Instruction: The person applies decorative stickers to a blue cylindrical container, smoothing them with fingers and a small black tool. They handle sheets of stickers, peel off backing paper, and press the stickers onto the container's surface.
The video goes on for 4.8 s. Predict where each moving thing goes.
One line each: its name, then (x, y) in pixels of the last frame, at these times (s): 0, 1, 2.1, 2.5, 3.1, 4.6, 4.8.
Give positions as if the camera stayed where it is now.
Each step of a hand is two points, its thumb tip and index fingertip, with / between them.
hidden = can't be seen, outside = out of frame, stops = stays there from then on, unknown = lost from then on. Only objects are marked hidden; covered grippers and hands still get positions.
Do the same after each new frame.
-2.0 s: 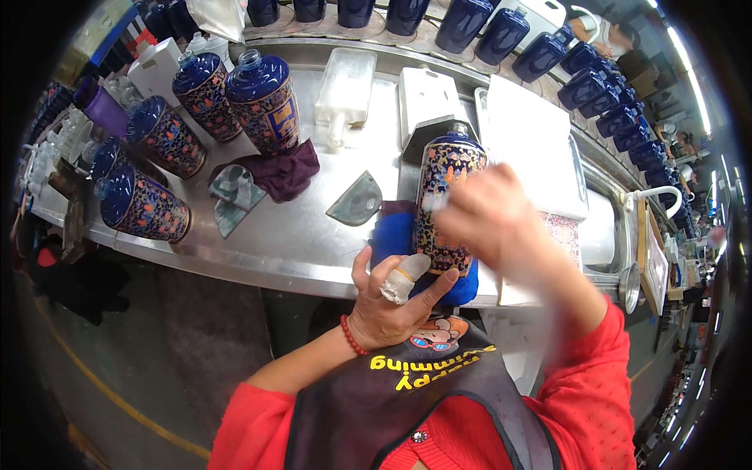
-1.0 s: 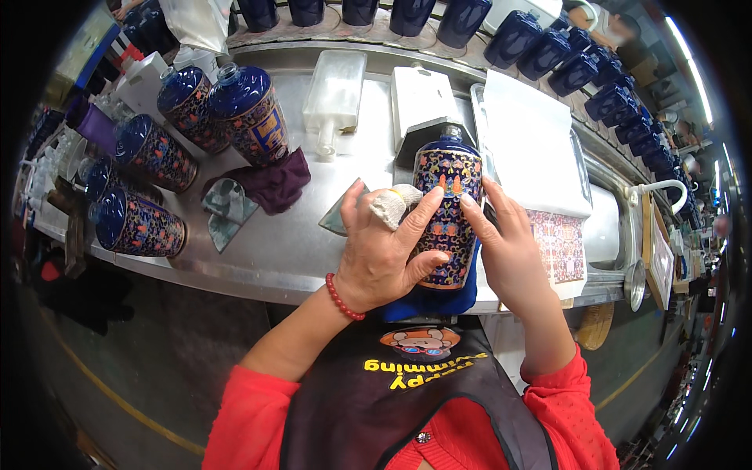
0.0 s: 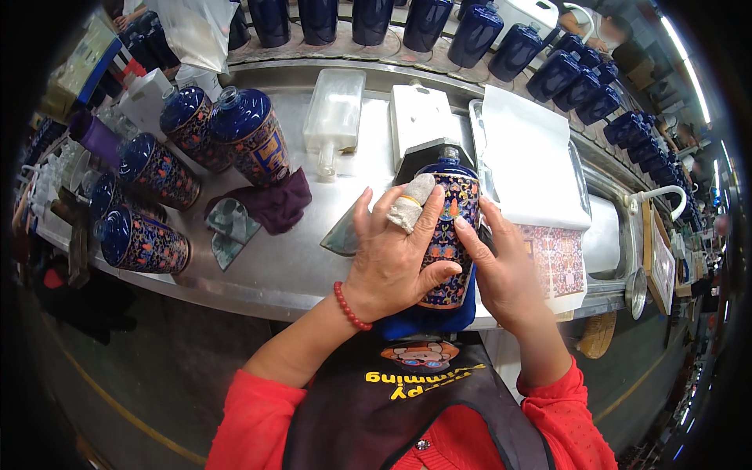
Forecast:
small black scraper: hidden (494, 223) (451, 327) (487, 289) (484, 286) (492, 207) (490, 217)
left hand: (462, 273)/(437, 190) (449, 311)/(429, 221) (433, 335)/(421, 261) (448, 348)/(432, 281) (443, 346)/(424, 286) (435, 309)/(402, 233) (435, 278)/(410, 191)
right hand: (486, 257)/(457, 221) (488, 235)/(491, 208) (463, 329)/(456, 324) (474, 290)/(482, 277) (475, 284)/(483, 277) (483, 234)/(476, 211) (493, 218)/(477, 178)

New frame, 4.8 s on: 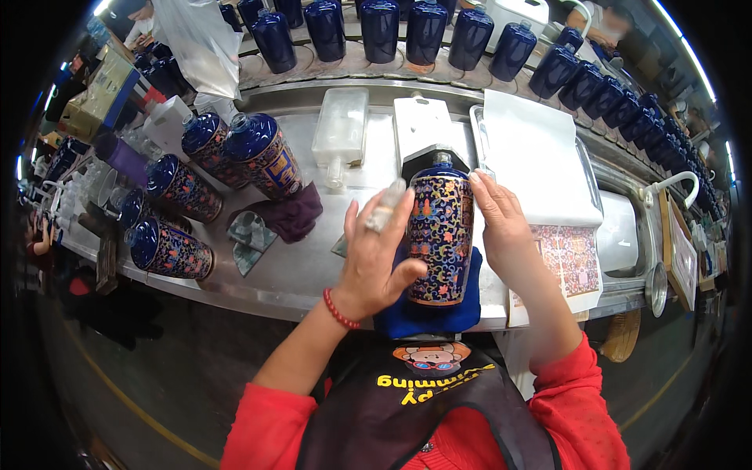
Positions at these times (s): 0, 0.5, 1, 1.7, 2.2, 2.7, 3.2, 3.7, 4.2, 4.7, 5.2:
small black scraper: (485, 216) (481, 241) (477, 264) (477, 264) (506, 244) hidden hidden hidden hidden hidden hidden
left hand: (431, 276)/(406, 196) (442, 246)/(420, 176) (442, 279)/(424, 199) (437, 287)/(421, 196) (432, 316)/(416, 210) (431, 310)/(406, 232) (425, 300)/(433, 256) (440, 283)/(412, 198) (455, 292)/(436, 198) (427, 304)/(409, 236) (419, 294)/(445, 281)
right hand: (495, 218)/(473, 180) (486, 225)/(473, 181) (450, 279)/(471, 216) (451, 309)/(470, 214) (489, 253)/(489, 223) (488, 287)/(487, 260) (465, 316)/(454, 285) (478, 245)/(460, 206) (485, 240)/(477, 193) (472, 292)/(478, 256) (454, 310)/(460, 275)

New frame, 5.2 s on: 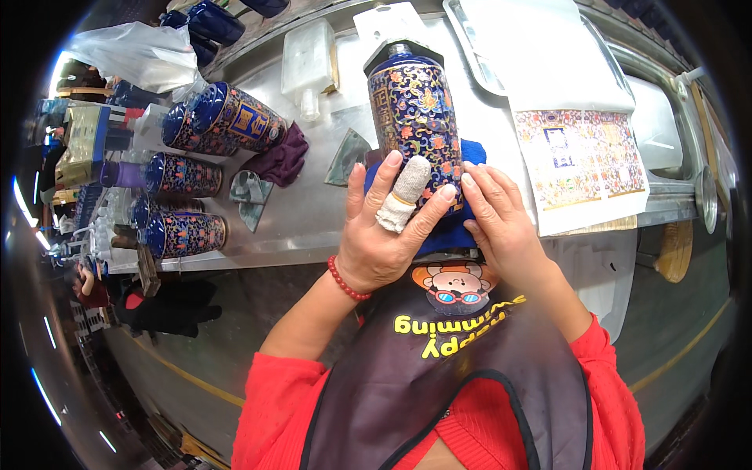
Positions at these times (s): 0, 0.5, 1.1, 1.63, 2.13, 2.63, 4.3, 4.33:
left hand: (419, 210)/(444, 189) (407, 212)/(429, 193) (411, 220)/(435, 206) (412, 224)/(437, 210) (416, 226)/(441, 213) (407, 225)/(436, 215) (442, 155)/(398, 75) (436, 153)/(393, 75)

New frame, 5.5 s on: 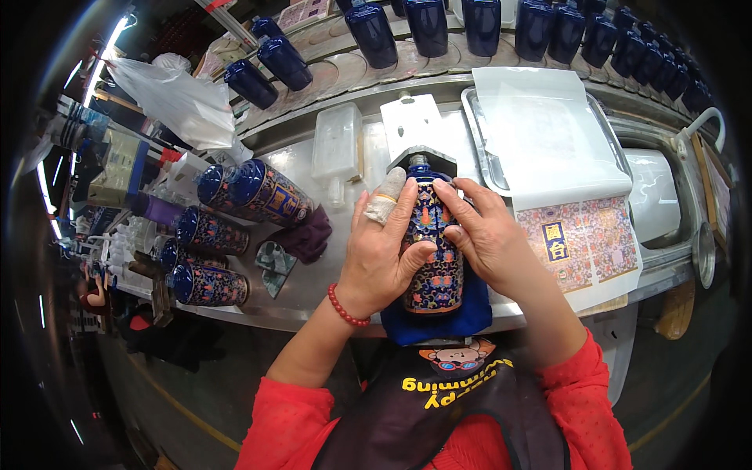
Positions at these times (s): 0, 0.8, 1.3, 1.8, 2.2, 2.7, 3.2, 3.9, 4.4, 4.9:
left hand: (440, 253)/(412, 182) (434, 273)/(409, 196) (441, 306)/(413, 200) (439, 312)/(407, 205) (428, 305)/(380, 246) (426, 314)/(430, 288) (426, 325)/(416, 287) (421, 306)/(396, 239) (427, 305)/(398, 234) (429, 305)/(398, 234)
right hand: (448, 232)/(440, 186) (458, 258)/(454, 207) (450, 277)/(450, 212) (453, 284)/(455, 217) (456, 307)/(466, 233) (475, 309)/(455, 294) (477, 307)/(451, 301) (481, 305)/(462, 289) (476, 304)/(451, 297) (469, 310)/(443, 304)

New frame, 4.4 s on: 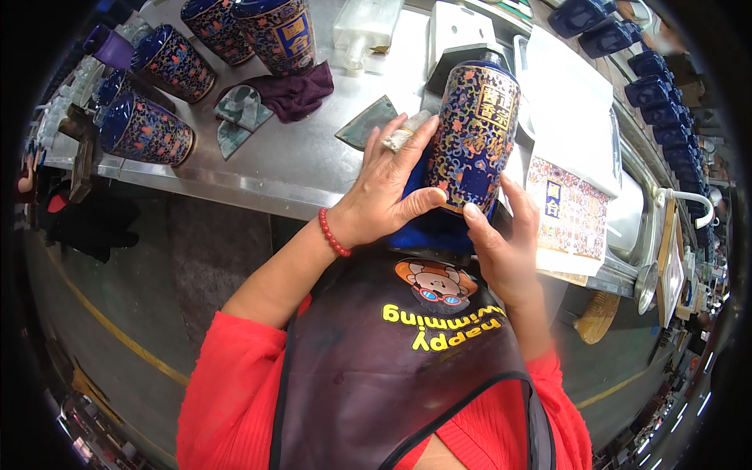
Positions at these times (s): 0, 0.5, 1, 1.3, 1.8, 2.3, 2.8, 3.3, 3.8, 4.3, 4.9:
left hand: (446, 208)/(432, 118) (446, 209)/(432, 119) (444, 220)/(442, 142) (434, 254)/(455, 219) (445, 211)/(457, 145) (460, 230)/(467, 149) (479, 215)/(484, 115) (498, 192)/(493, 85) (503, 170)/(470, 62) (491, 192)/(460, 74) (489, 230)/(477, 119)
right hand: (477, 226)/(467, 208) (473, 230)/(460, 212) (477, 238)/(471, 222) (483, 234)/(485, 213) (468, 224)/(500, 178) (465, 220)/(494, 171) (456, 221)/(491, 175) (454, 224)/(488, 176) (454, 223)/(488, 174) (456, 219)/(489, 171) (456, 213)/(490, 170)

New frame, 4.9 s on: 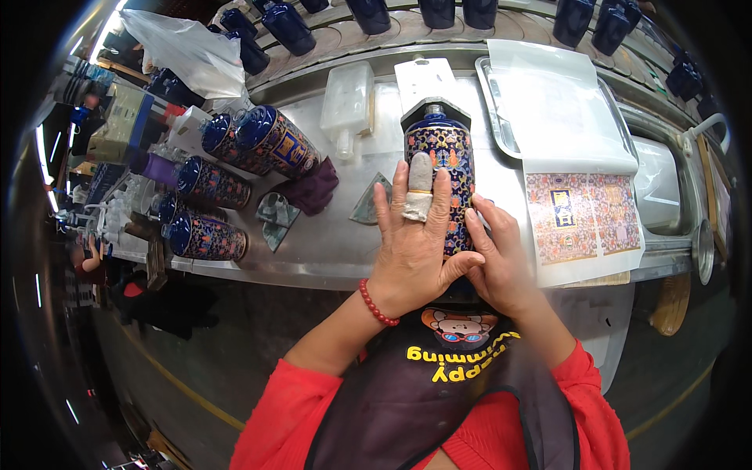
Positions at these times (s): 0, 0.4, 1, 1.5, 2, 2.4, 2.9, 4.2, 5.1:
left hand: (481, 265)/(437, 172) (474, 265)/(431, 180) (462, 290)/(417, 202) (463, 298)/(443, 223) (462, 295)/(435, 222) (457, 297)/(432, 224) (444, 303)/(411, 232) (446, 295)/(444, 247) (429, 275)/(405, 206)
right hand: (459, 257)/(467, 211) (459, 258)/(467, 211) (457, 256)/(468, 208) (458, 254)/(468, 207) (458, 255)/(468, 208) (457, 256)/(467, 208) (457, 255)/(469, 207) (457, 256)/(468, 208) (454, 164)/(449, 144)

